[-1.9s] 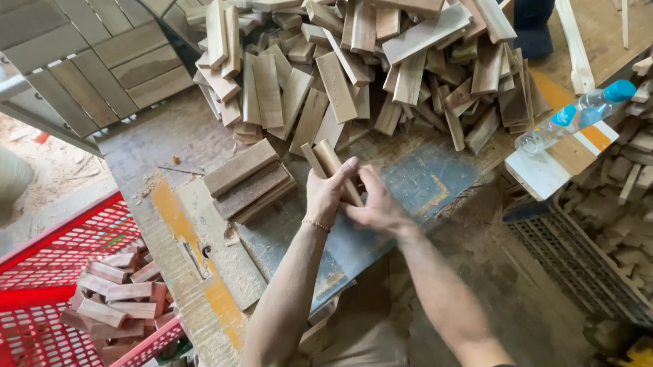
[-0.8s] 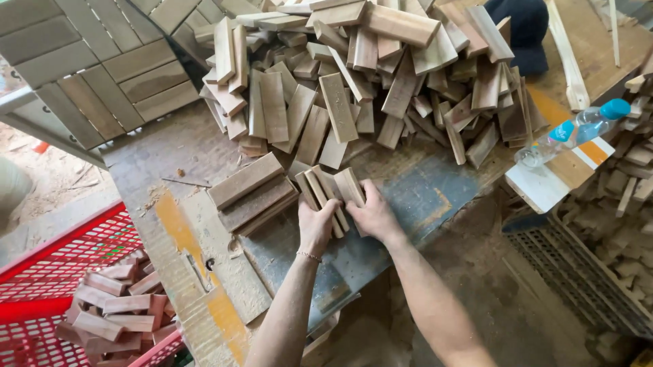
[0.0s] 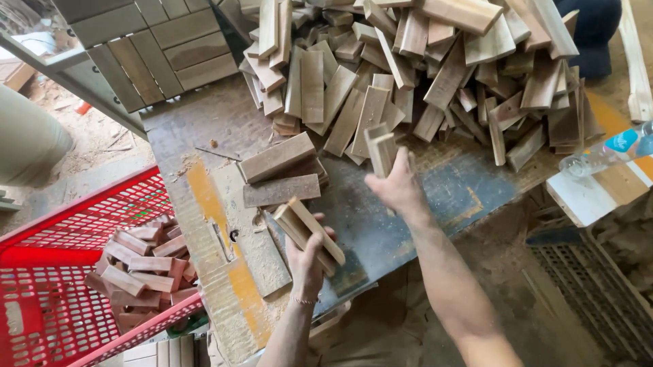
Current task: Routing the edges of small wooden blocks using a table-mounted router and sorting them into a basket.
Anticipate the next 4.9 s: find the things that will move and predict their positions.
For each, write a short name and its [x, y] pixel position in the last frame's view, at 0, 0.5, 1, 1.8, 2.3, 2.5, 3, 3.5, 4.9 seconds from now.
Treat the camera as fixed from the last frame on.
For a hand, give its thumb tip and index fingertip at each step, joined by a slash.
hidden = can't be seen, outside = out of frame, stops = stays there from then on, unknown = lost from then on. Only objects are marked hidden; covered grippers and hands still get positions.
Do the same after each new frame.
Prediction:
bundle of wooden blocks: [309, 234] [310, 204] [357, 181] [363, 210] [357, 214] [358, 217] [351, 201] [349, 209] [290, 201]
left hand: [323, 229]/[315, 211] [326, 204]/[310, 191] [368, 201]/[347, 166] [383, 237]/[360, 181] [389, 234]/[316, 175] [396, 235]/[330, 178] [350, 248]/[309, 198] [355, 247]/[314, 205] [249, 203]/[218, 200]
right hand: [365, 181]/[392, 151] [366, 141]/[399, 98] [362, 204]/[373, 152] [353, 235]/[364, 186] [366, 242]/[356, 198] [356, 229]/[350, 206] [355, 242]/[338, 198] [378, 221]/[349, 169] [300, 207]/[344, 184]

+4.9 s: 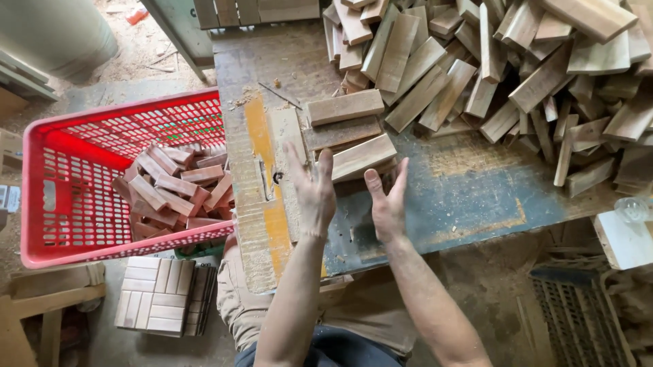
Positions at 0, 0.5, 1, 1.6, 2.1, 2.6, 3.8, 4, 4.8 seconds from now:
bundle of wooden blocks: [357, 159] [367, 141] stops
bundle of wooden blocks: hidden hidden hidden [464, 125] outside outside [531, 62] [487, 134] [450, 160]
bundle of wooden blocks: hidden hidden hidden hidden [551, 83] [599, 117] [580, 63] [497, 154] [470, 170]
left hand: [328, 147]/[287, 138] [344, 121]/[309, 115] [453, 188]/[448, 165] [485, 147]/[477, 140] [626, 1]/outside [575, 22]/outside [542, 111]/[531, 40] [496, 162]/[503, 107] [468, 188]/[458, 137]
right hand: [370, 167]/[410, 159] [369, 136]/[409, 144] [562, 166]/[590, 158] [602, 77]/outside [534, 112]/[580, 89] [614, 110]/[600, 100] [542, 93]/[615, 26] [483, 170]/[509, 127] [459, 175]/[511, 129]

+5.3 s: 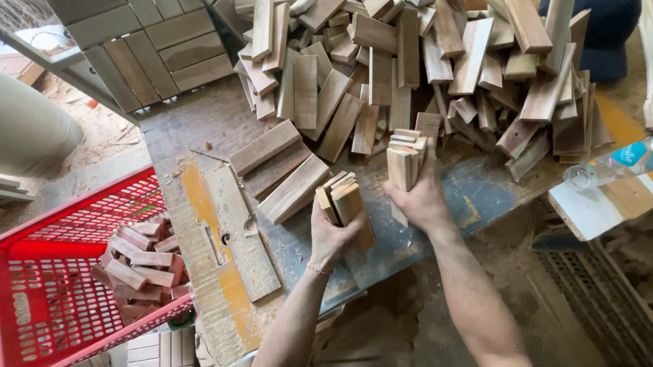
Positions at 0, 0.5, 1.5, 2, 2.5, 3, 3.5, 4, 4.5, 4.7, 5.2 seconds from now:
bundle of wooden blocks: [344, 206] [337, 221] [311, 253] [317, 226] [306, 209] stops
bundle of wooden blocks: [406, 165] [383, 177] [383, 177] [383, 177] [383, 177] [377, 179] [378, 196] [380, 193] [385, 228] [356, 264] [342, 257]
left hand: [368, 215]/[342, 188] [344, 212]/[336, 202] [316, 280]/[271, 238] [304, 249]/[264, 237] [293, 239]/[258, 228] [394, 208]/[350, 195] [388, 228]/[359, 208] [372, 245]/[351, 218] [353, 271]/[316, 239] [373, 314]/[311, 249] [318, 267]/[296, 248]
right hand: [379, 189]/[430, 138] [337, 239]/[341, 191] [334, 269]/[300, 243] [333, 225]/[340, 194] [325, 207]/[347, 183] [380, 189]/[390, 176] [387, 184]/[402, 177] [359, 222]/[394, 158] [375, 259]/[382, 210] [356, 299]/[352, 234] [354, 270]/[344, 228]

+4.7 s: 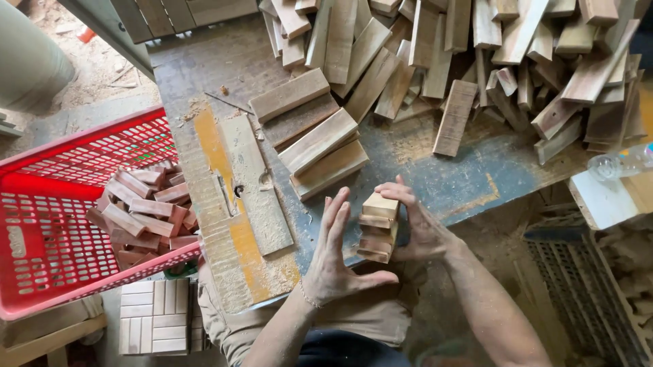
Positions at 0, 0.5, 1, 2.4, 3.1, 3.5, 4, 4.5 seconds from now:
bundle of wooden blocks: [377, 227] [361, 220] [368, 230] [367, 218] [366, 220] [363, 214] [356, 209] [351, 217]
wooden block: hidden hidden hidden [400, 257] [400, 260] [397, 279] [363, 219] hidden
left hand: [401, 275]/[349, 202] [341, 225]/[318, 204] [370, 271]/[331, 207] [356, 253]/[331, 202] [355, 256]/[337, 206] [345, 224]/[341, 203] [362, 229]/[331, 194] [358, 258]/[307, 202]
right hand: [377, 261]/[382, 195] [375, 234]/[367, 190] [384, 251]/[373, 191] [427, 258]/[434, 265] [412, 279]/[411, 264] [427, 279]/[419, 258] [383, 211]/[393, 190] [379, 226]/[369, 203]

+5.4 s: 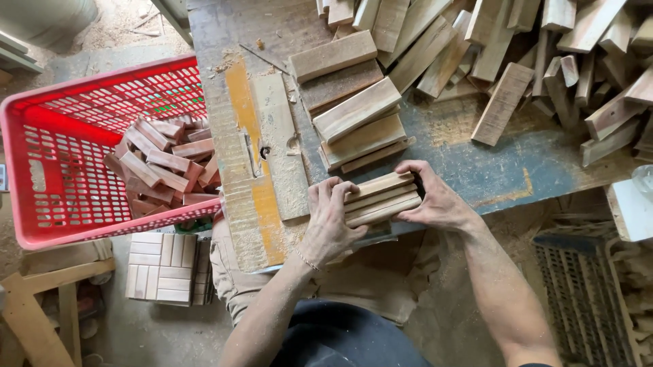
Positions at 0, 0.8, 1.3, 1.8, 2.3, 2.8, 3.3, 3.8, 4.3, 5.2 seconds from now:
bundle of wooden blocks: [380, 199] [381, 190] [372, 177] [371, 186] [368, 164] [354, 143] stops
bundle of wooden blocks: hidden hidden hidden hidden hidden hidden hidden [524, 10] [570, 55] outside
left hand: [366, 232]/[356, 190] [365, 217]/[333, 184] [356, 188]/[328, 175] [315, 187]/[310, 179] [329, 167]/[318, 170] [312, 146]/[306, 132] [369, 178]/[318, 149] [504, 8]/outside outside [480, 72]/[454, 41]
right hand: [400, 220]/[398, 169] [403, 209]/[422, 157] [412, 164]/[407, 129] [432, 162]/[428, 139] [394, 160]/[421, 145] [374, 138]/[404, 121] [477, 114]/[525, 100] [482, 48]/[544, 10] [559, 92]/[588, 48] [553, 8]/outside

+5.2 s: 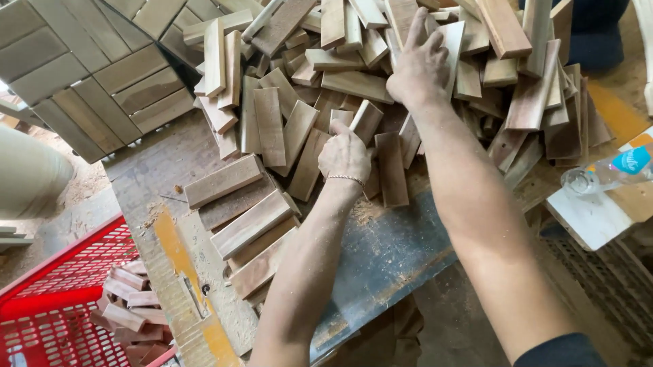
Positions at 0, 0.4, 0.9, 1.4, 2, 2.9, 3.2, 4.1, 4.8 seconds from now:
bundle of wooden blocks: [401, 46] [401, 96] [389, 185] [394, 190] [407, 214] [373, 231] [365, 230] [352, 242] [319, 296]
left hand: [373, 149]/[338, 134] [380, 156]/[341, 151] [385, 192]/[373, 185] [403, 230]/[374, 188] [398, 236]/[370, 200] [367, 225]/[340, 206] [344, 224]/[353, 214] [334, 278]/[321, 244] outside
right hand: [405, 83]/[426, 7] [400, 144]/[433, 78] [382, 216]/[420, 170] [395, 246]/[402, 178] [393, 245]/[403, 199] [359, 277]/[385, 203] [354, 276]/[379, 195] [358, 263]/[371, 226] outside/[169, 361]

